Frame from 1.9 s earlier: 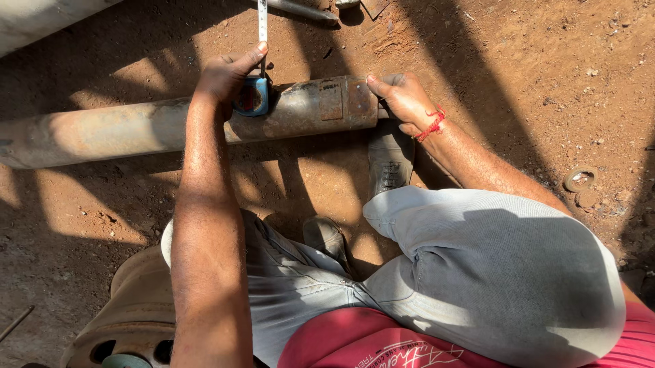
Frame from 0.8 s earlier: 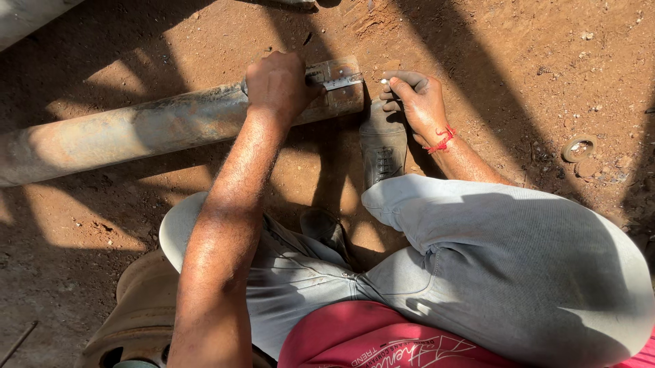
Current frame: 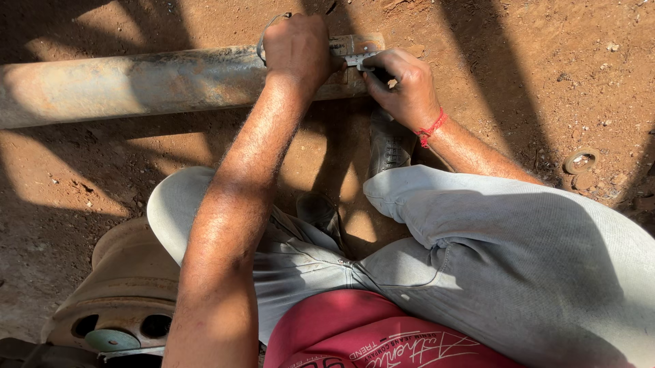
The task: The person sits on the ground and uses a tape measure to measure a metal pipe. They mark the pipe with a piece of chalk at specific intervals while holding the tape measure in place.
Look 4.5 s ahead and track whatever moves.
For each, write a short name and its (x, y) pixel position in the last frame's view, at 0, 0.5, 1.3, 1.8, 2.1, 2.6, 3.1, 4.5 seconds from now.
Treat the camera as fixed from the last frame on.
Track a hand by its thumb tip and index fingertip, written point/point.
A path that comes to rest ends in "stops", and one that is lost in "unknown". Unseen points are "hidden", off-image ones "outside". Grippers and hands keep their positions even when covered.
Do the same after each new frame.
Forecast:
blue and white tape measure: (330, 61) (337, 60) (339, 59) (341, 59) (342, 59) (342, 59) (344, 59) (338, 29)
left hand: (341, 64)/(310, 46) (341, 57)/(312, 36) (333, 43)/(317, 32) (332, 43)/(315, 33) (335, 46)/(315, 33) (335, 45)/(316, 34) (330, 42)/(317, 36) (351, 33)/(320, 23)

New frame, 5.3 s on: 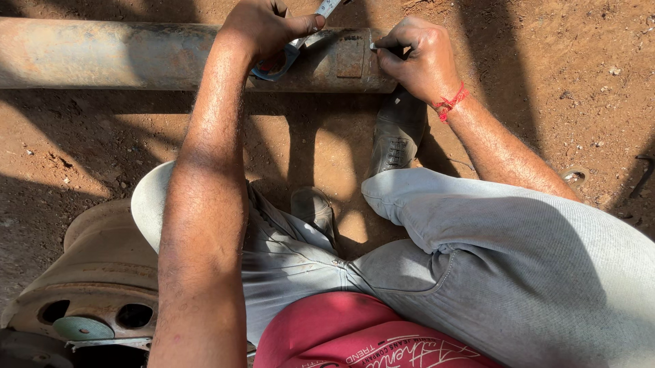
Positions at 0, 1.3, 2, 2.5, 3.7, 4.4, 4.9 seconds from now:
small white chalk piece: (374, 46) (373, 46) (373, 56) (373, 62) (369, 75) (370, 81) (373, 73)
left hand: (322, 26)/(275, 44) (321, 25)/(282, 44) (323, 25)/(285, 42) (322, 25)/(285, 42) (316, 21)/(296, 40) stops
right hand: (384, 53)/(381, 43) (382, 55)/(381, 46) (383, 65)/(383, 55) (383, 70)/(383, 61) (380, 87)/(378, 77) (382, 95)/(381, 85) (383, 85)/(382, 76)

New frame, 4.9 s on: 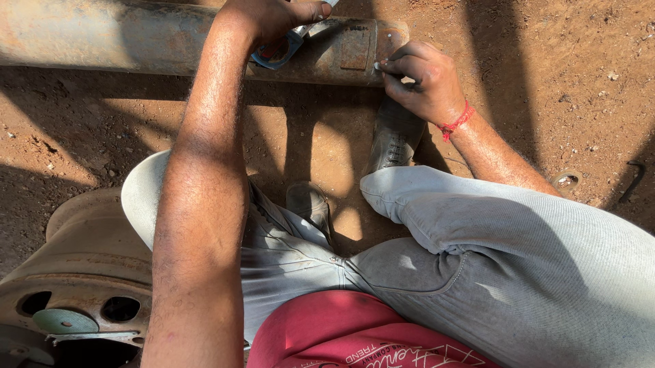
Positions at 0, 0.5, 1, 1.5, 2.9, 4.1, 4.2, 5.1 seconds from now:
blue and white tape measure: (276, 49) (276, 50) (276, 51) (274, 50) (272, 49) (266, 49) (267, 48) (399, 38)
small white chalk piece: (378, 65) (376, 67) (378, 64) (378, 53) (376, 34) hidden hidden hidden
left hand: (323, 9)/(305, 28) (323, 8)/(305, 25) (328, 11)/(297, 27) (328, 11)/(291, 22) (323, 12)/(280, 32) (315, 11)/(277, 32) (316, 8)/(276, 31) outside/(414, 11)
right hand: (388, 79)/(387, 68) (386, 79)/(385, 67) (386, 74)/(390, 67) (387, 62)/(388, 55) (388, 43)/(386, 33) (351, 91)/(368, 14) (369, 82)/(377, 15) (377, 70)/(392, 39)

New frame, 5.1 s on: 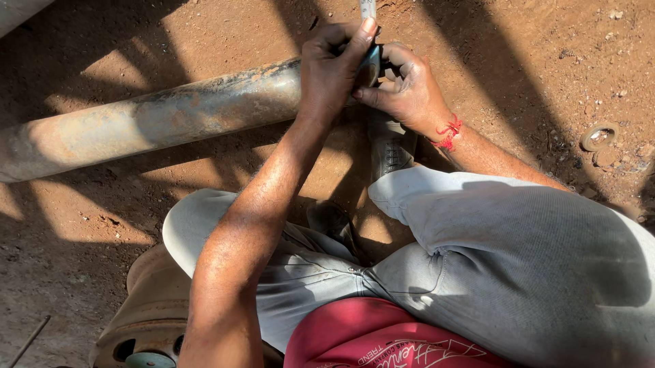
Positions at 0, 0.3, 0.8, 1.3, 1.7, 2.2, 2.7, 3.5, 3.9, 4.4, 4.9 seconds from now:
blue and white tape measure: (366, 64) (351, 56) (287, 88) (375, 91) (319, 92) (325, 78) (329, 81) (371, 83) (389, 96) (420, 66) (418, 70)
left hand: (371, 25)/(373, 37) (339, 5)/(347, 16) (307, 76)/(302, 86) (370, 69)/(369, 69) (333, 95)/(325, 99) (320, 74)/(315, 67) (320, 81)/(312, 74) (374, 55)/(372, 65) (382, 59)/(377, 68) (337, 103)/(329, 53) (332, 91)/(328, 69)
right hand: (355, 96)/(361, 65) (368, 96)/(367, 50) (383, 74)/(374, 69) (363, 120)/(366, 93) (406, 58)/(393, 55) (405, 68)/(393, 65) (382, 80)/(375, 75) (360, 112)/(372, 80) (395, 59)/(374, 78) (436, 34)/(412, 46) (432, 40)/(411, 51)

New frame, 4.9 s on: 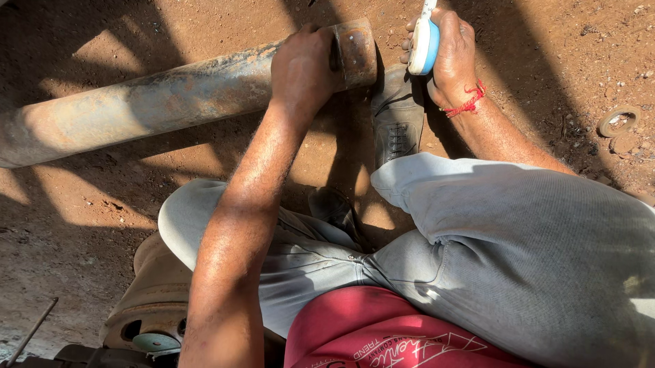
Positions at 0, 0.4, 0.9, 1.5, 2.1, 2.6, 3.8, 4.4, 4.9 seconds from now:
blue and white tape measure: (424, 47) (422, 50) (423, 50) (424, 52) (429, 51) (410, 63) (376, 128) (445, 41) (437, 29)
rusty metal pipe: (182, 96) (179, 98) (179, 98) (179, 98) (179, 98) (163, 101) (155, 80) (149, 78) (131, 88)
left hand: (331, 71)/(327, 47) (319, 47)/(322, 39) (320, 39)/(318, 31) (318, 31)/(314, 18) (332, 18)/(316, 6) (297, 78)/(298, 29) (296, 67)/outside (278, 48)/outside (283, 85)/(257, 11)
right hand: (439, 13)/(417, 25) (439, 15)/(417, 29) (440, 16)/(417, 30) (439, 18)/(417, 30) (446, 17)/(423, 27) (418, 32)/(400, 44) (369, 98)/(358, 131) (462, 14)/outside (354, 4)/outside

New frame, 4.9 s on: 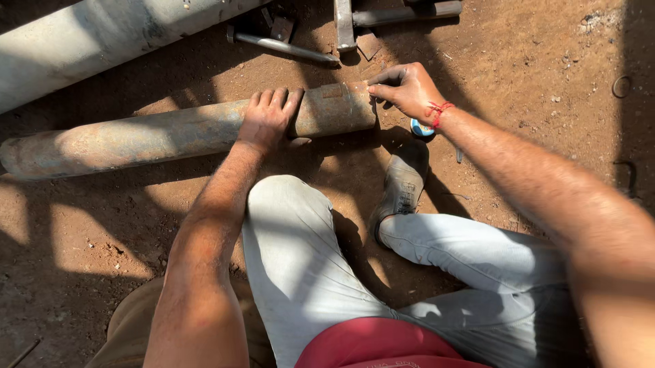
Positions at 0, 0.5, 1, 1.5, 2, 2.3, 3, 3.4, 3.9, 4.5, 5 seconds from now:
small white chalk piece: (368, 89) (348, 94) (351, 94) (353, 94) (349, 92) (352, 96) stops
rusty metal pipe: (188, 133) (198, 124) (209, 122) (215, 121) (195, 123) (194, 127) (211, 122) stops
left hand: (306, 144)/(297, 89) (304, 138)/(294, 89) (311, 138)/(296, 84) (310, 140)/(298, 83) (317, 139)/(306, 76) (314, 115)/(327, 77) (322, 128)/(326, 80) (324, 136)/(326, 78) (325, 133)/(326, 78) (325, 136)/(326, 78) (324, 138)/(325, 78)
right hand: (371, 89)/(370, 84) (355, 93)/(353, 86) (358, 96)/(356, 90) (360, 96)/(358, 91) (354, 92)/(354, 86) (359, 101)/(357, 93) stops

